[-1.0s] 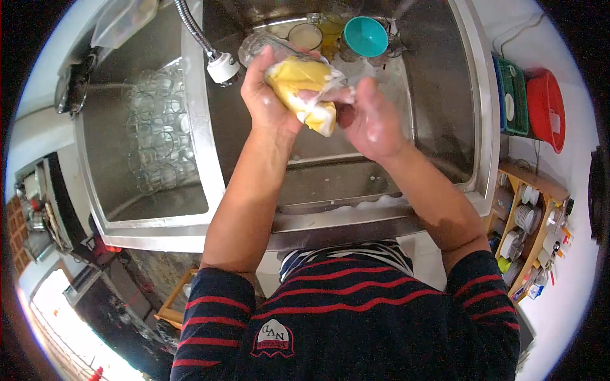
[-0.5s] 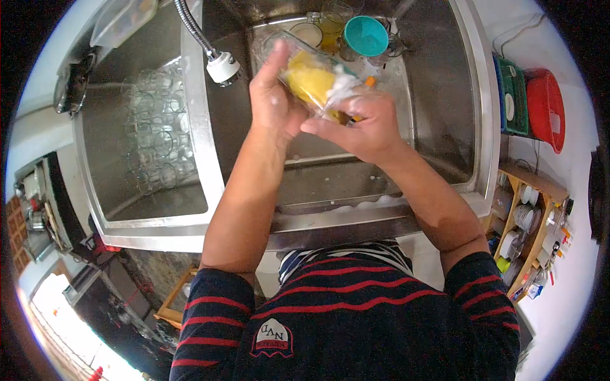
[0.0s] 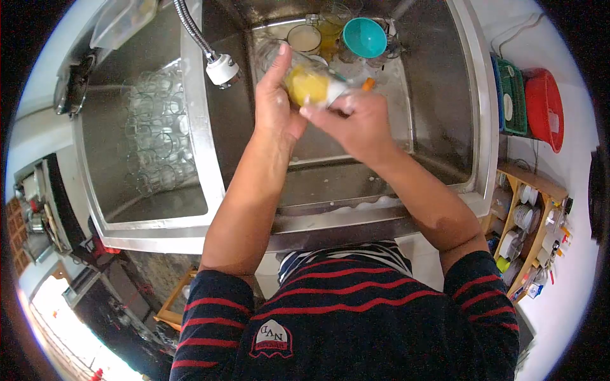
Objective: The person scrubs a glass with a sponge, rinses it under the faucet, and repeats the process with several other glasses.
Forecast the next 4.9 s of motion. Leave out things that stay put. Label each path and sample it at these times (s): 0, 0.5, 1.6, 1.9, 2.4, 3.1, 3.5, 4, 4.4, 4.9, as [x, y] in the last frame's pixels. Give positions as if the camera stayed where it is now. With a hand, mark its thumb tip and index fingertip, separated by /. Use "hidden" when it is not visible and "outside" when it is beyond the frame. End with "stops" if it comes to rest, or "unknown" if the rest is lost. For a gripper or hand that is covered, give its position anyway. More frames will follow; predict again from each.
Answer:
clear drinking glass: [300, 76] [306, 74] [299, 80] [328, 98] [314, 91] [319, 101] [342, 108] [335, 106] [323, 101] [334, 107]
yellow sponge: [311, 88] [316, 84] [361, 62] [344, 76] [335, 124] [338, 111] [366, 67] [361, 62] [348, 104] [358, 72]
left hand: [286, 45]/[305, 54] [290, 53]/[313, 53] [256, 47]/[303, 50] [290, 46]/[334, 56] [295, 46]/[339, 62] [299, 51]/[335, 61] [327, 63]/[355, 76] [319, 57]/[353, 69] [306, 58]/[332, 61] [324, 65]/[348, 74]
right hand: [308, 115]/[323, 114] [319, 116]/[329, 106] [369, 80]/[377, 61] [332, 99]/[339, 79] [332, 123]/[317, 95] [343, 107]/[330, 74] [377, 52]/[366, 46] [355, 63]/[354, 40] [342, 102]/[342, 69] [354, 74]/[352, 53]

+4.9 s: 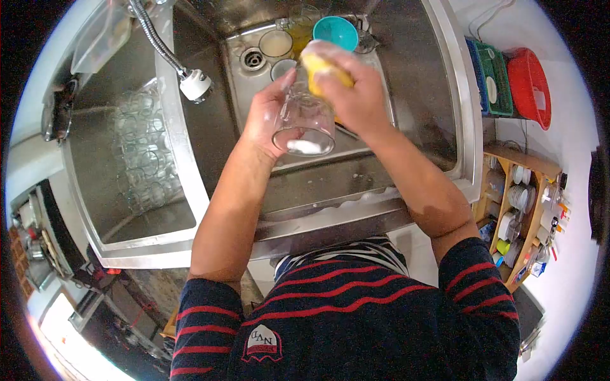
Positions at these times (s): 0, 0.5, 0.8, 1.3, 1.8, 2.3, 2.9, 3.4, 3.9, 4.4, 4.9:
clear drinking glass: [306, 110] [312, 111] [297, 112] [301, 108] [313, 114] [298, 118] [304, 112] [314, 117] [295, 118] [281, 97] [262, 88]
yellow sponge: [324, 71] [337, 59] [319, 96] [314, 85] [330, 60] [320, 62] [322, 62] [332, 58] [327, 53] [327, 86] [285, 105]
left hand: [291, 69]/[317, 74] [295, 70]/[327, 78] [272, 67]/[306, 67] [285, 67]/[312, 73] [295, 68]/[324, 80] [290, 71]/[323, 81] [285, 66]/[312, 73] [293, 68]/[323, 79] [282, 70]/[321, 83] [243, 73]/[268, 71] [235, 68]/[256, 62]
right hand: [320, 74]/[317, 54] [332, 58]/[328, 45] [313, 99]/[301, 74] [314, 82]/[305, 59] [332, 57]/[327, 50] [322, 70]/[309, 52] [327, 60]/[320, 47] [330, 58]/[327, 45] [322, 70]/[313, 50] [342, 86]/[340, 61] [287, 104]/[280, 101]

